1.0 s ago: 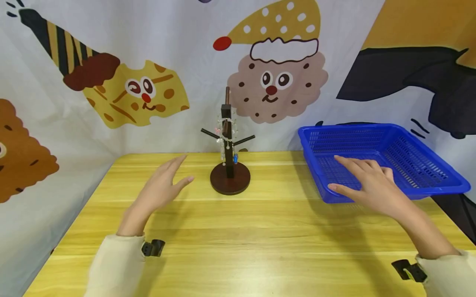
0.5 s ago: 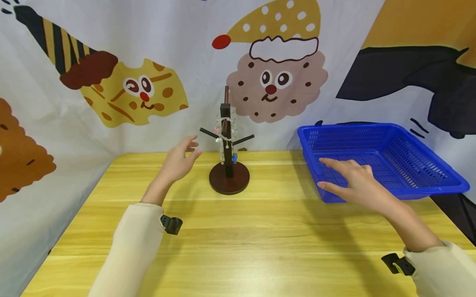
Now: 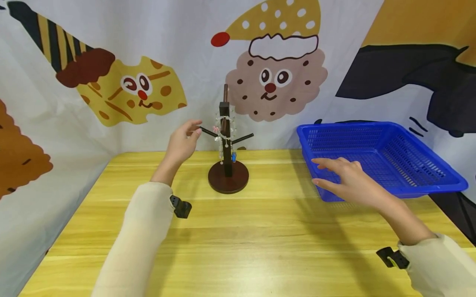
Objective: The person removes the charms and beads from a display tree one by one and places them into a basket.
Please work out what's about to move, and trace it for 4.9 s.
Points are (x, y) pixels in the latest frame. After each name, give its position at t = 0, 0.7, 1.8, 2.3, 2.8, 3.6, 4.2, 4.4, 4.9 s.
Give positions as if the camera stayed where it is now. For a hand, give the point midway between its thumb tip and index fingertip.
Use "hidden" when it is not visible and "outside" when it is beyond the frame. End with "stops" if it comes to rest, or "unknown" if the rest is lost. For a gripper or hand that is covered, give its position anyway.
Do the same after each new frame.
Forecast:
pale bead bracelet with pink charm: (223, 128) (223, 128) (223, 128) (223, 128) (223, 128) (226, 130) (226, 132) (225, 134) (242, 141)
right hand: (314, 172) (285, 160) (243, 139) (237, 130) (234, 129) (235, 124) (236, 125) (236, 127) (252, 133)

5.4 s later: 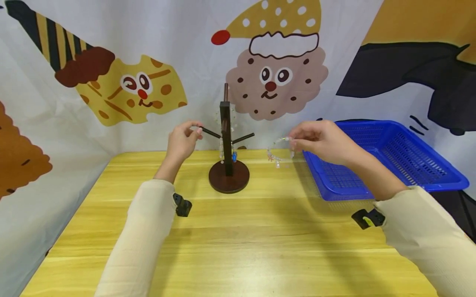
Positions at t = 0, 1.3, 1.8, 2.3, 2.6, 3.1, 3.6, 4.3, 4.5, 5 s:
pale bead bracelet with pink charm: (281, 150) (342, 180) (334, 182) stops
right hand: (292, 142) (357, 176) (359, 172) (350, 161) (338, 158) (315, 155) (296, 157) (272, 162) (265, 162) (249, 161)

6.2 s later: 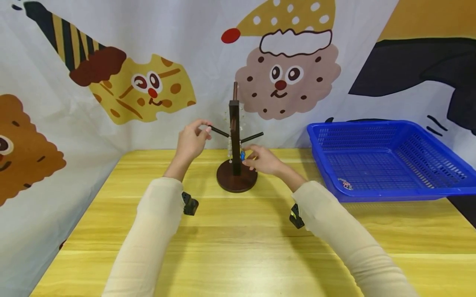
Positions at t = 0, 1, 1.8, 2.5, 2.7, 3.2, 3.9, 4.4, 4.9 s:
blue charm keychain: (242, 154) (243, 155) (249, 154) (256, 150) (258, 148) (262, 144) (269, 140) (273, 140) (275, 141)
right hand: (244, 155) (243, 159) (249, 158) (256, 153) (259, 151) (262, 148) (270, 144) (274, 142) (277, 143)

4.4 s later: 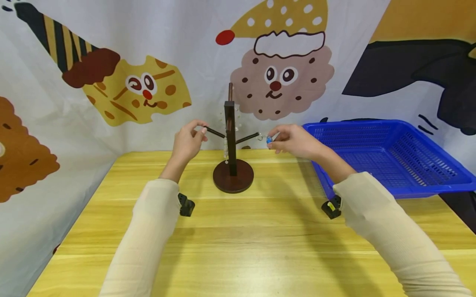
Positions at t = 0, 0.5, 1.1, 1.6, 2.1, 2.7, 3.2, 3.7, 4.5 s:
blue charm keychain: (269, 140) (270, 141) (277, 140) (292, 139) (313, 143) (341, 152) (346, 167) (347, 180) (347, 180)
right hand: (269, 143) (272, 144) (278, 141) (293, 141) (313, 145) (342, 154) (349, 169) (349, 172) (337, 159)

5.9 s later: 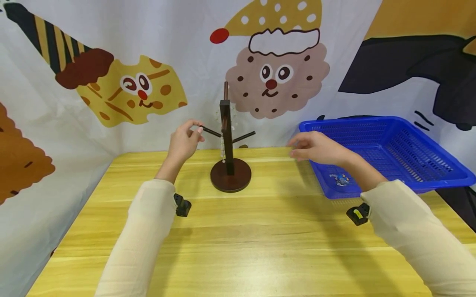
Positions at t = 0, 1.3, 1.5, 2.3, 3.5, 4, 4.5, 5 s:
left hand: (204, 126) (204, 126) (204, 126) (204, 127) (209, 123) (226, 130) (218, 128) (210, 124)
right hand: (290, 151) (258, 140) (256, 137) (254, 134) (253, 134) (254, 134) (256, 138) (255, 144)

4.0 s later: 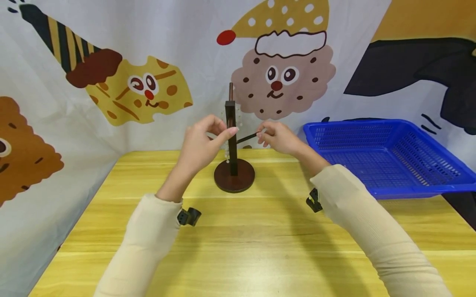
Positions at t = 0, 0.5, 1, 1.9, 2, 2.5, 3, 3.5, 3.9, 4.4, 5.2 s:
clear bead bracelet with metal charm: (238, 117) (242, 118) (247, 119) (247, 125) (247, 125) (248, 125) (248, 125) (248, 125) (248, 125) (248, 123) (257, 109)
left hand: (232, 131) (224, 129) (216, 125) (205, 114) stops
right hand: (259, 135) (261, 139) (260, 145) (244, 158) (243, 158) (244, 155) (252, 138) (251, 129) (249, 129) (253, 126) (265, 110)

